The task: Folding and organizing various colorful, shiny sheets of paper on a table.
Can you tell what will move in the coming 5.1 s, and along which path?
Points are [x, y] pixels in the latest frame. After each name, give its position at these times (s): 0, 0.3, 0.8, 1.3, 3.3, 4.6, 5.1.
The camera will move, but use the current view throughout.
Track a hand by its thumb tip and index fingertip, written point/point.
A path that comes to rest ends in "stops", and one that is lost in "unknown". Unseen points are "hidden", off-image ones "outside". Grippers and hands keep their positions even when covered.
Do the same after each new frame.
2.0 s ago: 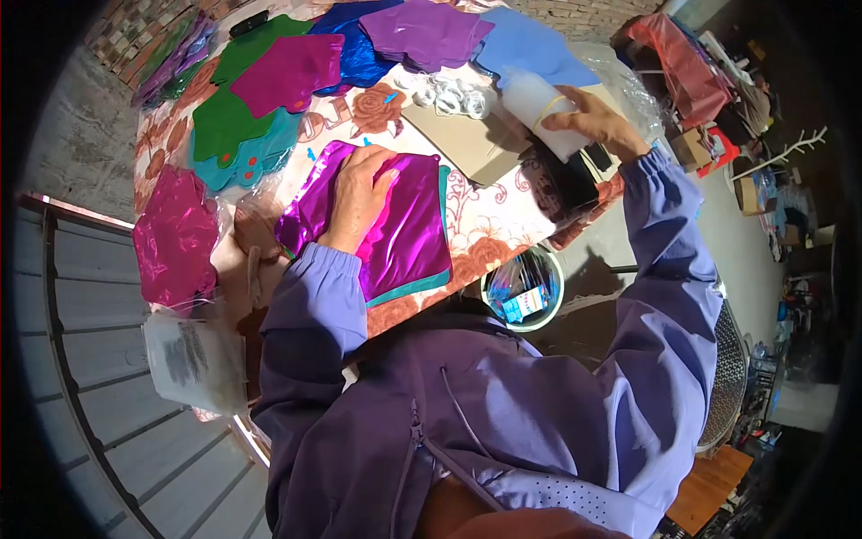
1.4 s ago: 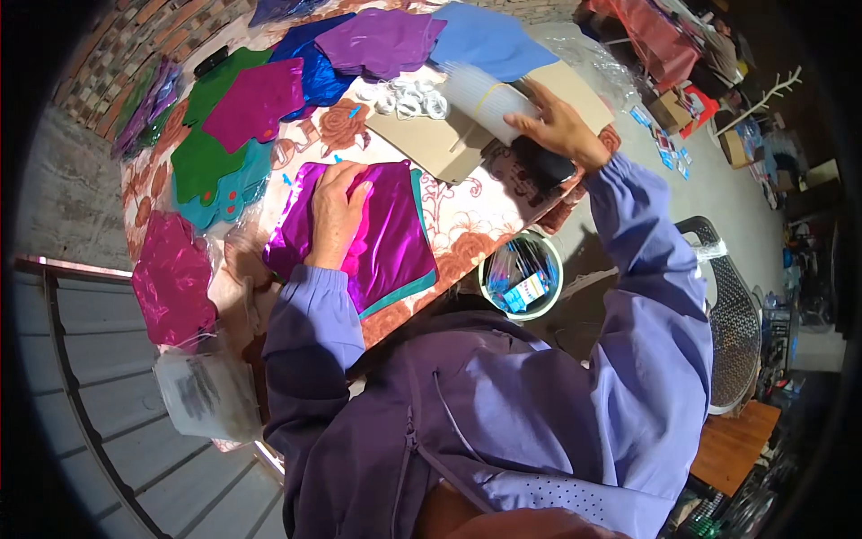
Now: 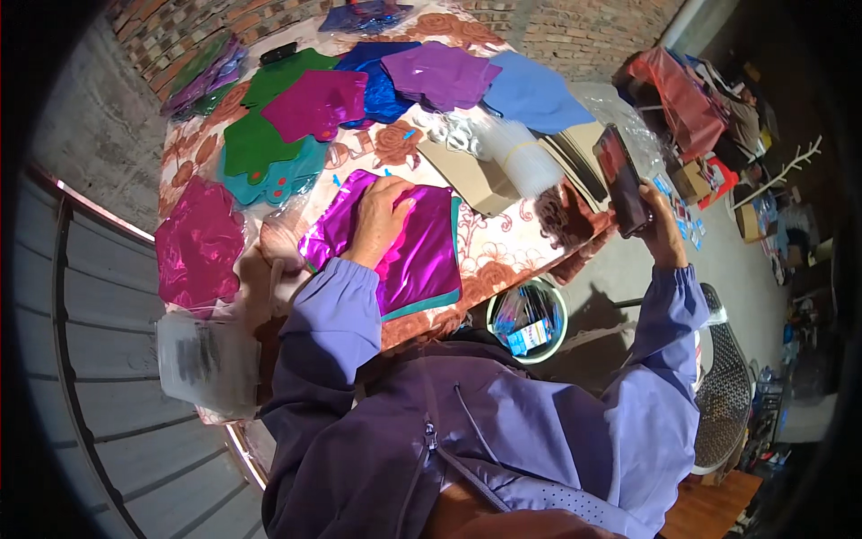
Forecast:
bundle of translucent plastic bags: [523, 159] [523, 159] [523, 159] [523, 159] [554, 167] stops
black smartphone: [621, 179] [559, 102] [487, 51] [456, 45] [600, 149] stops
light blue foil sheet: [535, 92] [535, 92] [535, 92] [535, 92] [535, 92] [514, 79] [530, 85]
right hand: [646, 185]/[626, 178] [577, 91]/[562, 104] [464, 36]/[478, 44] [450, 46]/[465, 42] [558, 193]/[575, 148] [527, 91]/[537, 91] [544, 83]/[546, 81]

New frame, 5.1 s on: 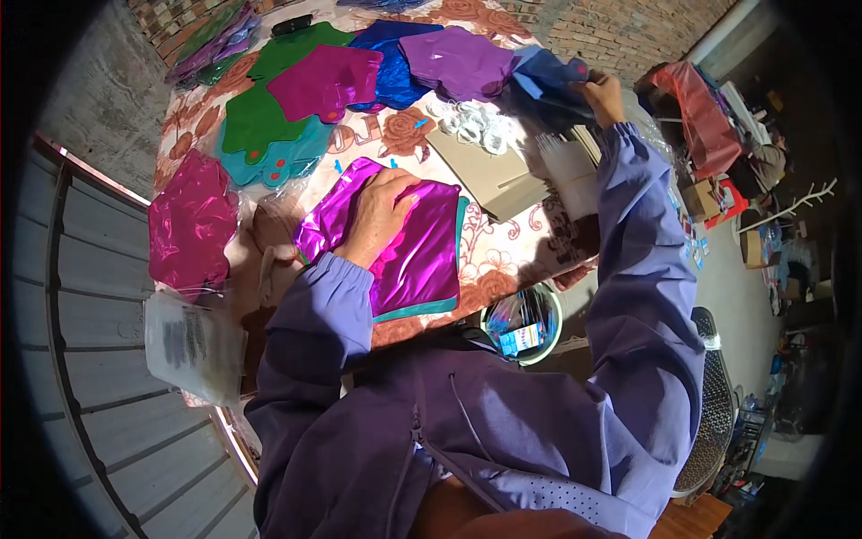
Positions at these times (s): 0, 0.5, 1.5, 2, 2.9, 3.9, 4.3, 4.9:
light blue foil sheet: [550, 84] [571, 96] [442, 116] [263, 149] [404, 225] [383, 232] [396, 236] [402, 245]
light blue foil sheet: hidden [550, 83] [550, 83] [549, 67] [535, 91] stops
left hand: [414, 199]/[414, 182] [410, 199]/[411, 181] [415, 113]/[413, 102] [229, 145]/[241, 136] [356, 270]/[329, 224] [313, 237]/[296, 195] [382, 266]/[369, 210] [426, 252]/[416, 204]
right hand: [564, 83]/[567, 81] [605, 62]/[607, 56] [506, 162]/[523, 101] [597, 75]/[592, 51] [470, 239]/[451, 188] [445, 259]/[430, 201] [447, 264]/[426, 210] [450, 95]/[449, 85]

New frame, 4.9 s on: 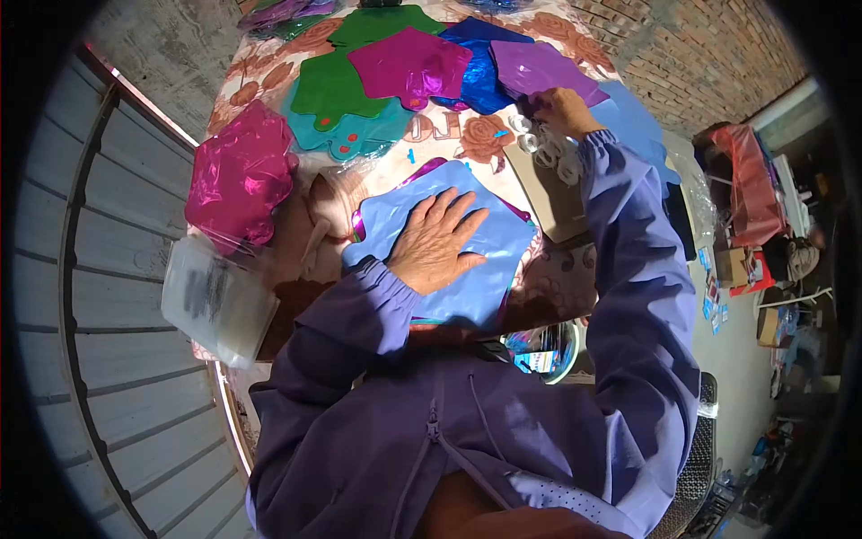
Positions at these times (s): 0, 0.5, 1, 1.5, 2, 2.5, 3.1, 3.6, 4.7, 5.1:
light blue foil sheet: [451, 243] [449, 246] [467, 273] stops
purple foil sheet: [543, 70] [544, 64] [538, 67] [554, 59] [623, 43] [689, 65] [453, 231] [445, 239] [442, 248] [432, 246]
left hand: [481, 258]/[484, 209] [483, 253]/[485, 204] [502, 226]/[511, 174] [547, 103]/[545, 76] [532, 117]/[523, 91] [546, 89]/[534, 68] [405, 222]/[396, 192] [376, 283]/[363, 207] [387, 274]/[396, 224] [405, 247]/[417, 222]
right hand: [535, 110]/[536, 99] [545, 97]/[547, 92] [546, 86]/[554, 89] [546, 90]/[551, 89] [658, 78]/[660, 81] [695, 53]/[694, 45] [527, 215]/[525, 180] [541, 242]/[511, 178] [538, 248]/[510, 198] [520, 265]/[490, 231]

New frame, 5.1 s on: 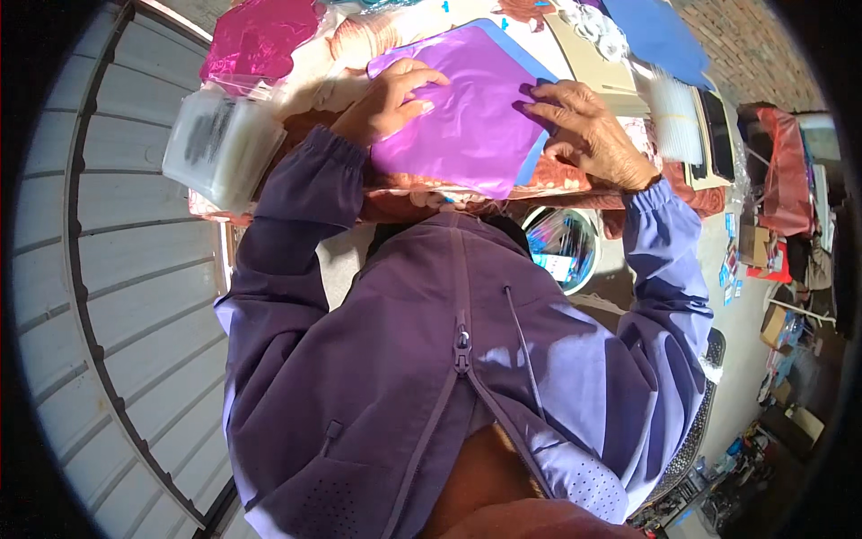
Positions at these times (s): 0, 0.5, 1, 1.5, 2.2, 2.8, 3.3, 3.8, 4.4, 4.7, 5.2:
light blue foil sheet: [528, 61] [528, 61] [551, 69] [541, 59] [543, 51] [547, 64] [547, 64] [547, 64] [547, 64] hidden hidden
purple foil sheet: [461, 110] [483, 79] [472, 93] [475, 71] [472, 67] [475, 127] [479, 98] stops
stack of magenta and teal foil sheets: hidden [480, 166] [482, 136] [483, 106] [486, 105] hidden hidden hidden hidden hidden hidden
left hand: [430, 106]/[447, 81] [443, 81]/[457, 67] [442, 83]/[455, 68] [444, 79]/[457, 66] [446, 79]/[460, 66] [462, 81]/[473, 59] outside outside outside [528, 10]/outside outside
right hand: [556, 147]/[529, 101] [543, 117]/[547, 105] [533, 138]/[543, 114] [538, 105]/[553, 126] [537, 113]/[538, 120] [561, 28]/[563, 16] outside outside outside outside outside

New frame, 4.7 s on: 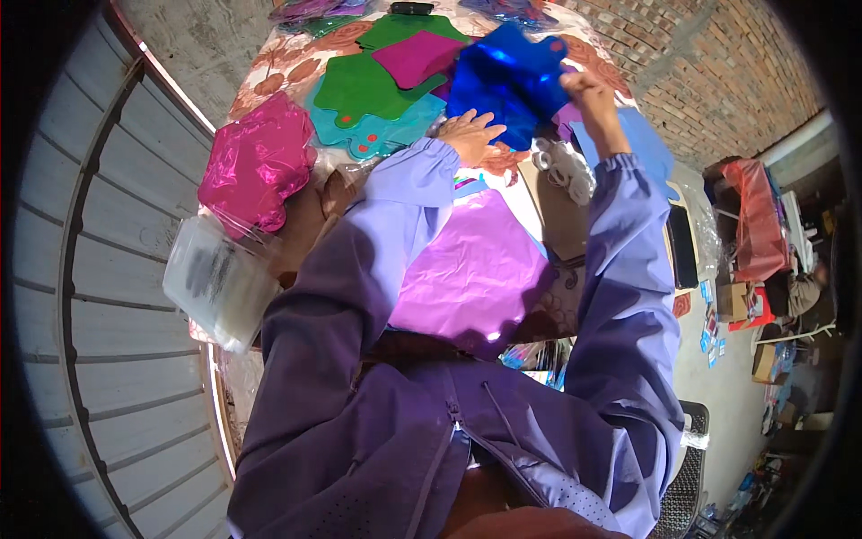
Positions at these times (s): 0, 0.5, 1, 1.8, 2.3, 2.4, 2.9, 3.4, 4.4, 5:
purple foil sheet: [469, 272] [469, 272] [469, 272] [469, 272] [469, 272] [469, 272] [428, 297] [391, 319] [382, 276] [484, 282]
dark blue foil sheet: [509, 84] [593, 71] [472, 263] [447, 312] [444, 305] [447, 303] [450, 290] [450, 291] [449, 291] [445, 357]
left hand: [498, 155]/[501, 128] [506, 139]/[503, 125] [423, 226]/[413, 215] [385, 297]/[380, 222] [376, 261]/[379, 222] [381, 259]/[381, 224] [371, 259]/[379, 228] [367, 245]/[378, 224] [298, 142]/[295, 81] [401, 235]/[399, 243]
right hand: [559, 83]/[558, 84] [614, 56]/[609, 56] [535, 222]/[532, 200] [556, 268]/[528, 207] [552, 269]/[527, 221] [545, 265]/[522, 222] [498, 284]/[500, 234] unknown

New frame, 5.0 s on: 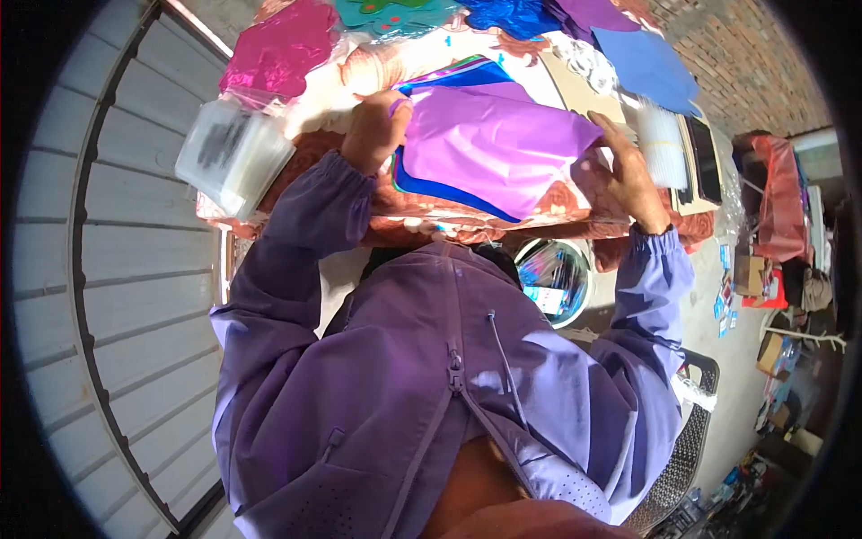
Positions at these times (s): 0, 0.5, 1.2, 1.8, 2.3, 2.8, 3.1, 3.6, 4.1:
purple foil sheet: [492, 146] [476, 148] [465, 144] [460, 149] [457, 146] [460, 149] [460, 148] [462, 150] [457, 107]
dark blue foil sheet: [451, 193] [451, 193] [451, 193] [451, 193] [451, 193] [447, 201] [444, 206] [440, 214] [449, 177]
left hand: [410, 104]/[408, 115] [386, 151]/[391, 87] [376, 154]/[384, 92] [377, 162]/[387, 105] [372, 159]/[384, 113] [369, 160]/[383, 128] [376, 151]/[378, 124] [383, 147]/[368, 127] [388, 96]/[386, 64]
right hand: [588, 167]/[587, 120] [575, 170]/[564, 113] [562, 162]/[560, 117] [557, 156]/[555, 117] [561, 154]/[554, 120] [566, 151]/[564, 130] [555, 147]/[554, 121] [562, 147]/[557, 120] [556, 130]/[553, 103]

